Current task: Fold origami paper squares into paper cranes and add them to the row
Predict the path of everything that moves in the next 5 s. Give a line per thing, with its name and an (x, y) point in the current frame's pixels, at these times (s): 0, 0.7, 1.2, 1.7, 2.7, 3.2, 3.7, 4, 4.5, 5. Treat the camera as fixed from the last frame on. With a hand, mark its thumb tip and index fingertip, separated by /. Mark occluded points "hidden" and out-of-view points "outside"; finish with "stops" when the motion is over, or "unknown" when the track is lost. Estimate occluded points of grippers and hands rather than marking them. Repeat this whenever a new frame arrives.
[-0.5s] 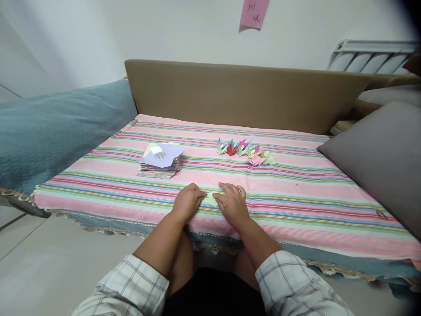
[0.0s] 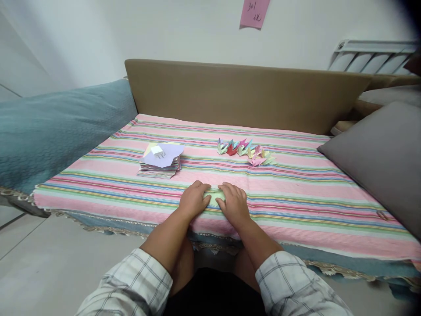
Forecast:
left hand: (209, 196)/(211, 187) (211, 192)/(210, 191) (210, 191)/(209, 191) (210, 192)/(209, 192) (210, 191)/(210, 188) (217, 196)/(216, 198) (206, 192)/(208, 191) (207, 193)/(213, 194) (208, 193)/(215, 193) (210, 195)/(216, 197)
right hand: (218, 197)/(218, 187) (231, 189)/(226, 182) (224, 197)/(219, 198) (221, 197)/(217, 199) (222, 196)/(218, 196) (224, 196)/(221, 199) (219, 198)/(216, 197) (219, 198)/(216, 198) (220, 198)/(218, 199) (227, 197)/(226, 179)

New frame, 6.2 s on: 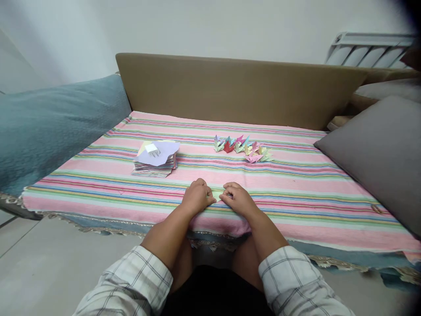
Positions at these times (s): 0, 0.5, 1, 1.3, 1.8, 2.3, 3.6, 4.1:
light green origami paper: (217, 194) (218, 194) (216, 194) (216, 195) (215, 196) (214, 196) (208, 197) (207, 198)
left hand: (215, 201)/(212, 199) (214, 201)/(212, 197) (215, 199)/(211, 193) (211, 191)/(214, 188) (209, 192)/(212, 192) (208, 194)/(212, 193) (199, 197)/(202, 195) (195, 198)/(199, 198)
right hand: (222, 196)/(223, 198) (227, 195)/(228, 197) (222, 194)/(219, 190) (223, 193)/(219, 191) (225, 192)/(220, 192) (225, 192)/(219, 193) (219, 198)/(208, 192) (219, 198)/(208, 193)

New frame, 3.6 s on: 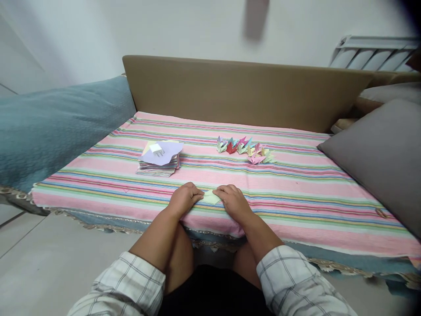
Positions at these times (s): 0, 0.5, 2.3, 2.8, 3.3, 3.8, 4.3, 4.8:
light green origami paper: (210, 197) (209, 197) (209, 197) (209, 197) (213, 197) (216, 198) (221, 195) (221, 195)
right hand: (221, 197)/(211, 192) (221, 198)/(210, 193) (221, 197)/(212, 193) (220, 197)/(212, 193) (220, 199)/(211, 193) (223, 195)/(213, 190) (231, 193)/(226, 190) (230, 193)/(225, 192)

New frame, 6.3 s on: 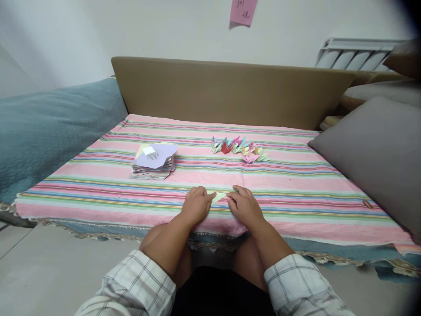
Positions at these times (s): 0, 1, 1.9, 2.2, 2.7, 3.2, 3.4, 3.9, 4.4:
light green origami paper: (218, 197) (214, 196) (214, 197) (212, 199) (211, 198) (208, 198) (208, 198) (203, 200) (204, 198)
left hand: (211, 200)/(217, 195) (211, 202)/(211, 191) (209, 202)/(212, 192) (209, 202)/(210, 192) (209, 203)/(208, 192) (204, 199)/(206, 192) (202, 200)/(204, 194) (192, 200)/(192, 202) (203, 210)/(208, 198)
right hand: (231, 199)/(227, 195) (214, 200)/(218, 181) (220, 201)/(214, 186) (213, 207)/(209, 189) (213, 205)/(212, 186) (213, 201)/(209, 189) stops

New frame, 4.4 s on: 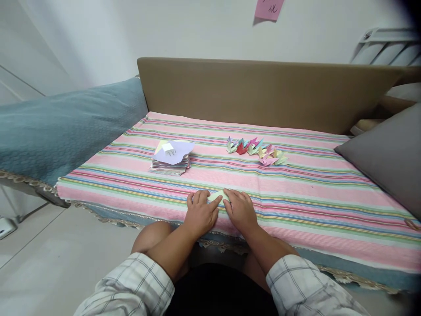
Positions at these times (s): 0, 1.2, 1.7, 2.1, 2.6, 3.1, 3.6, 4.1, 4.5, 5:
light green origami paper: (218, 197) (226, 196) (228, 196) (221, 197) (228, 196) (224, 198) (227, 197) (228, 195) (229, 196) (223, 196)
left hand: (217, 208)/(222, 197) (215, 212)/(228, 202) (215, 213)/(229, 203) (221, 212)/(229, 205) (221, 211)/(226, 195) (223, 207)/(226, 196) (220, 199)/(225, 193) stops
right hand: (225, 200)/(224, 190) (230, 199)/(231, 186) (247, 196)/(242, 182) (219, 210)/(220, 191) (227, 208)/(236, 190) (223, 208)/(223, 188) (227, 202)/(227, 186) (232, 198)/(232, 184) (245, 195)/(244, 180) (221, 213)/(222, 193)

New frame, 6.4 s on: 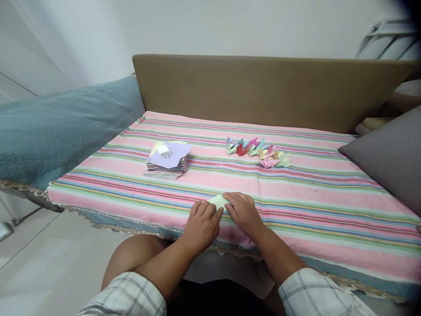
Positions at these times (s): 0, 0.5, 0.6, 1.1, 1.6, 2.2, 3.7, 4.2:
left hand: (217, 220)/(225, 209) (219, 223)/(224, 210) (220, 225)/(224, 210) (220, 226)/(226, 210) (220, 225)/(226, 212) (219, 227)/(225, 210) (220, 221)/(224, 207) (220, 209)/(221, 204)
right hand: (227, 204)/(222, 196) (219, 203)/(218, 198) (219, 202)/(217, 197) (225, 205)/(221, 195) (224, 202)/(224, 202) (227, 205)/(221, 203) (229, 211)/(225, 208) (229, 207)/(227, 208)

